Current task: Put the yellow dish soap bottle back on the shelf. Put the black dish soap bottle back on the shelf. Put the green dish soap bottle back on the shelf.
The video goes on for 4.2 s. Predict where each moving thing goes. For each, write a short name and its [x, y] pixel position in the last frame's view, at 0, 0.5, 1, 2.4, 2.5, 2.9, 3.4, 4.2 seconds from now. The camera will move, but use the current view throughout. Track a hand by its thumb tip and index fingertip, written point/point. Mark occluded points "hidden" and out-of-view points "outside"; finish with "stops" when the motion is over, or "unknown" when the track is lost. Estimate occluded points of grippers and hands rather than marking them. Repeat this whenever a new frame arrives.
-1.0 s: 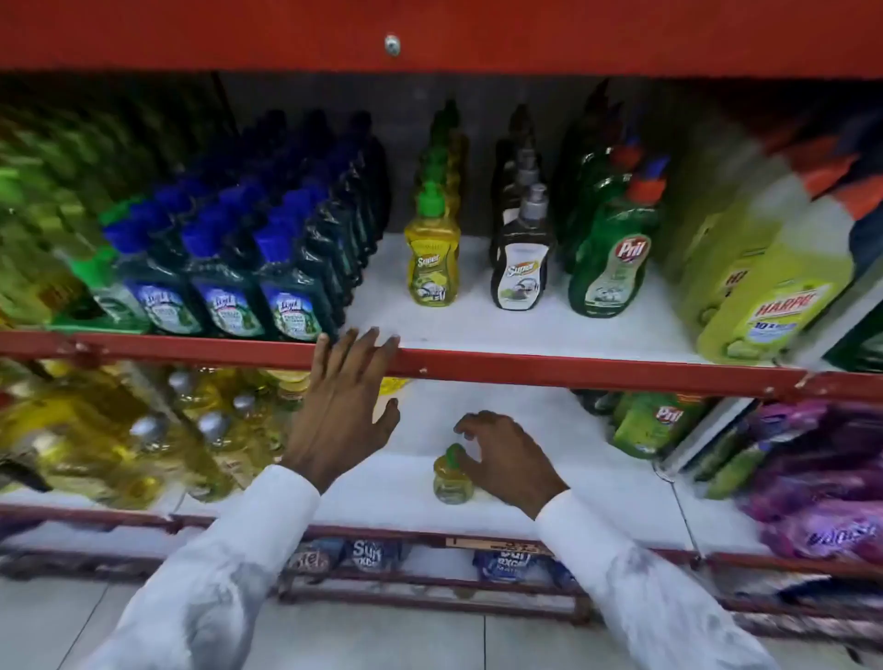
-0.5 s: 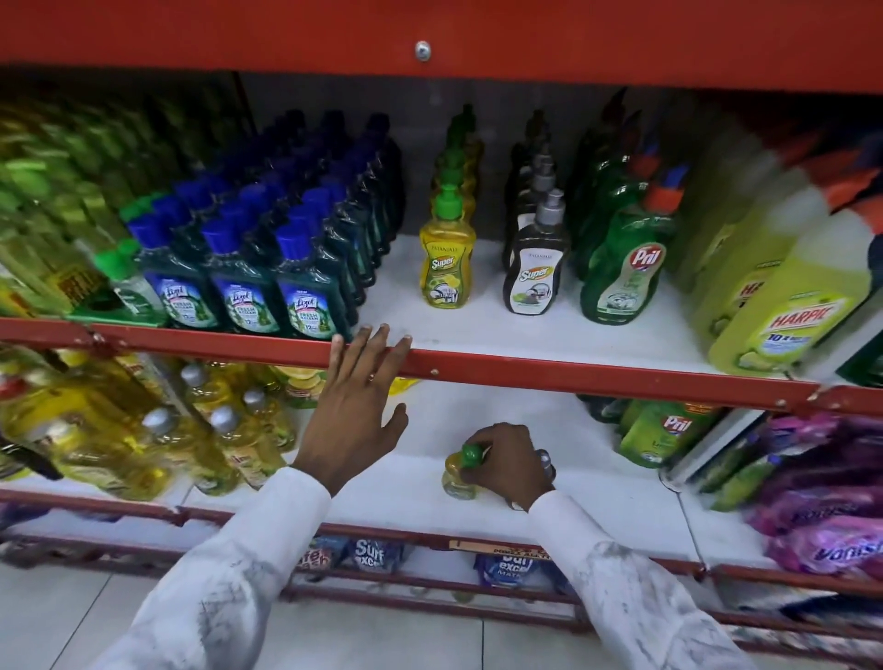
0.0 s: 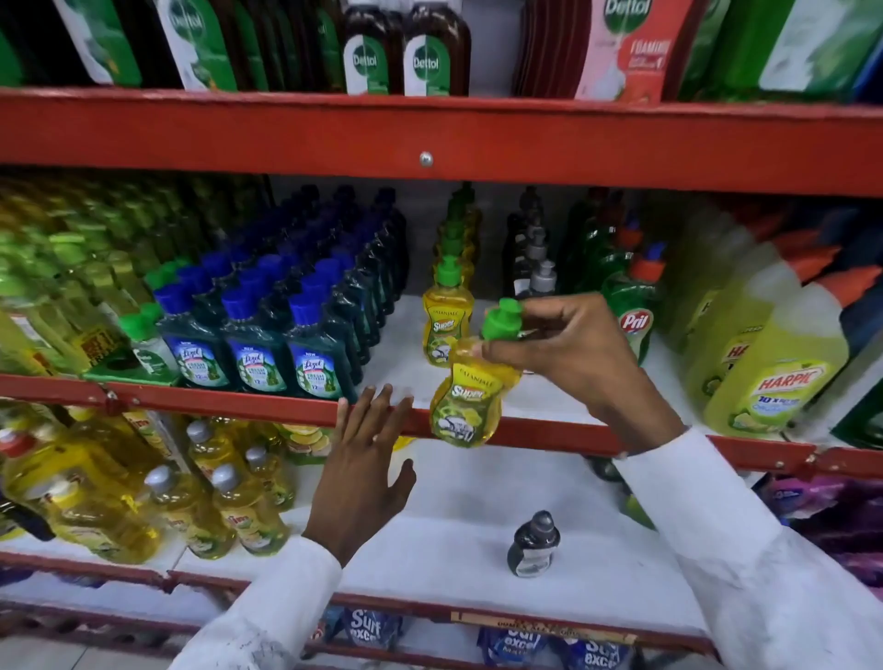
yellow dish soap bottle with green cap: [472, 390] [429, 353] stops
black dish soap bottle with grey cap: [534, 547] [534, 547] [534, 547] [603, 449] [596, 414] [542, 362] [536, 360] [536, 354]
left hand: [410, 460]/[407, 395] [411, 456]/[410, 393] [448, 472]/[446, 414] [496, 466]/[498, 412] [496, 470]/[499, 411] [494, 474]/[501, 411] [512, 472]/[508, 414] [624, 479]/[628, 423]
right hand: [474, 350]/[482, 317] [412, 321]/[431, 298] [491, 376]/[501, 322] [613, 410]/[618, 393] [602, 361]/[615, 350] [527, 328]/[548, 324] [539, 332]/[559, 299] outside

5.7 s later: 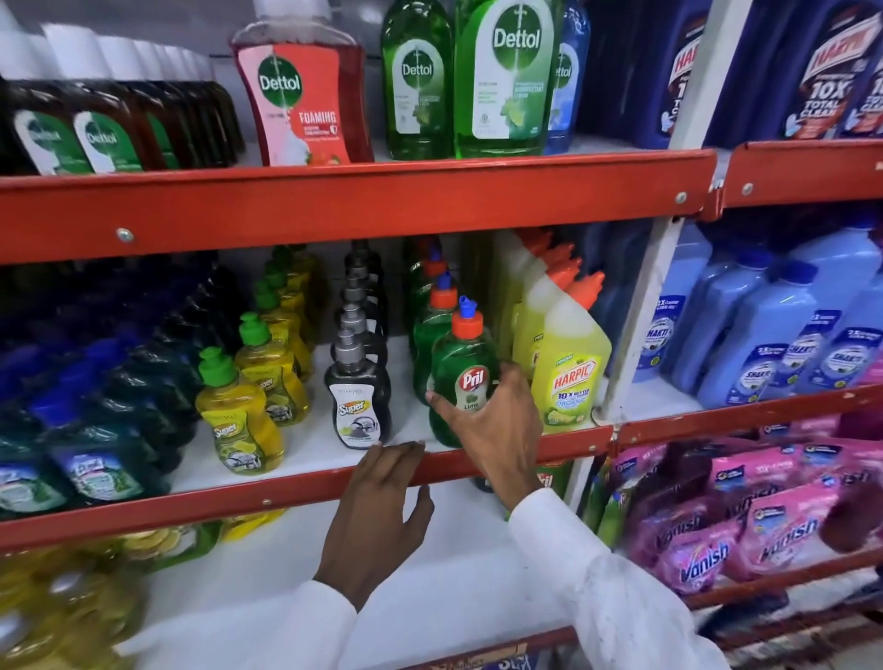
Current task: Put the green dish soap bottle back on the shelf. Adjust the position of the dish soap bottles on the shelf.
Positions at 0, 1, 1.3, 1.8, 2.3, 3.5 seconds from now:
yellow dish soap bottle with green cap: [239, 423] [239, 423] [239, 423] [239, 423] [239, 423] [261, 421]
left hand: [424, 492]/[422, 448] [442, 431]/[428, 399] [401, 433]/[393, 409] [352, 430]/[344, 399] [366, 438]/[347, 404] [249, 455]/[242, 414]
right hand: [428, 389]/[491, 367] [471, 425]/[480, 391] [495, 410]/[505, 396] [383, 423]/[380, 394] [389, 425]/[383, 395] [281, 447]/[281, 419]

